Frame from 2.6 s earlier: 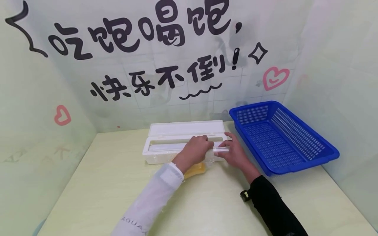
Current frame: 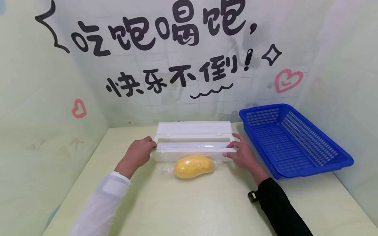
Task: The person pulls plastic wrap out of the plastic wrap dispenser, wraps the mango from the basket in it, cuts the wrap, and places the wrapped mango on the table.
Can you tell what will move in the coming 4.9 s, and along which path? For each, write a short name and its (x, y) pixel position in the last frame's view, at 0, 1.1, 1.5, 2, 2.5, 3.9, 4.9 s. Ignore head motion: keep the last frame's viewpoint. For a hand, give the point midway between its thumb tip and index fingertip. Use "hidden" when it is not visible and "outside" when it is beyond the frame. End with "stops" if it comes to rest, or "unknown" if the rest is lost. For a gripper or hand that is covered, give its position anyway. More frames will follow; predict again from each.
yellow mango in plastic wrap: (194, 167) (196, 166) (208, 165) (207, 162) (208, 159) (207, 155) (205, 150)
left hand: (149, 149) (192, 166) (203, 170) (207, 156) (192, 144) (200, 151) (191, 140)
right hand: (220, 152) (223, 148) (206, 159) (201, 163) (207, 162) (215, 141) (215, 141)

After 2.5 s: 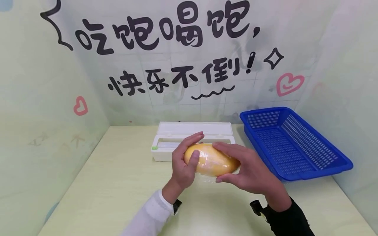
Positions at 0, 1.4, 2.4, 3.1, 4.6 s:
yellow mango in plastic wrap: (211, 159) (212, 155) (209, 151) (204, 176) hidden
left hand: (195, 144) (202, 152) (194, 141) (192, 174) unknown
right hand: (209, 162) (218, 141) (218, 142) (212, 177) unknown

